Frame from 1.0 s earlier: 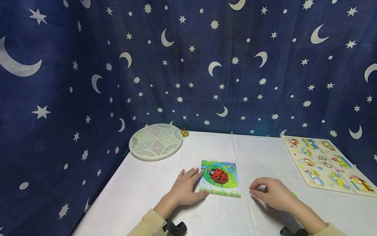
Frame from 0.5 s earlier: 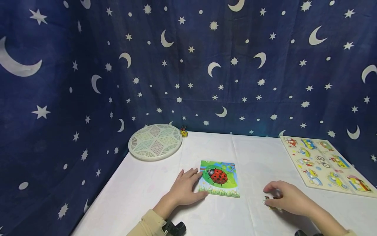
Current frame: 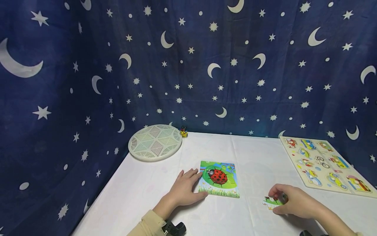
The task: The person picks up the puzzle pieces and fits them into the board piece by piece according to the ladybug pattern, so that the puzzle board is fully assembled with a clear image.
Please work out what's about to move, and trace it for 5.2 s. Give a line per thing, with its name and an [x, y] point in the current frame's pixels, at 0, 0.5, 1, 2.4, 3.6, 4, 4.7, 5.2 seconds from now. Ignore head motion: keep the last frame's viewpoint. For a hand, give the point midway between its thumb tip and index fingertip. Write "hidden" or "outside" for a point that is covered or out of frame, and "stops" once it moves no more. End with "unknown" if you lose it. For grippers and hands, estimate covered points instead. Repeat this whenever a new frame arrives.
green and white puzzle piece with ladybug legs: [273, 203] [272, 203] [267, 200] [232, 188] [226, 188] [220, 188] [216, 188] [216, 187]
right hand: [272, 205] [272, 205] [268, 203] [234, 193] [229, 193] [222, 192] [219, 192] [218, 188]

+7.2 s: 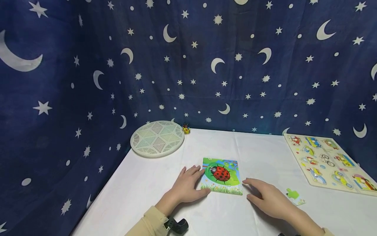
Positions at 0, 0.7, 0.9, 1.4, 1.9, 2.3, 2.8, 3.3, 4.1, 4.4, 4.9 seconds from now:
light green puzzle piece: [295, 196] [295, 196] [295, 196] [296, 196] [295, 194] [284, 191] [267, 188] [252, 186] [237, 183] [234, 183] [233, 182]
right hand: [246, 191] [285, 190] [293, 194] [298, 198] [294, 195] [285, 192] [267, 188] [253, 185] [239, 184] stops

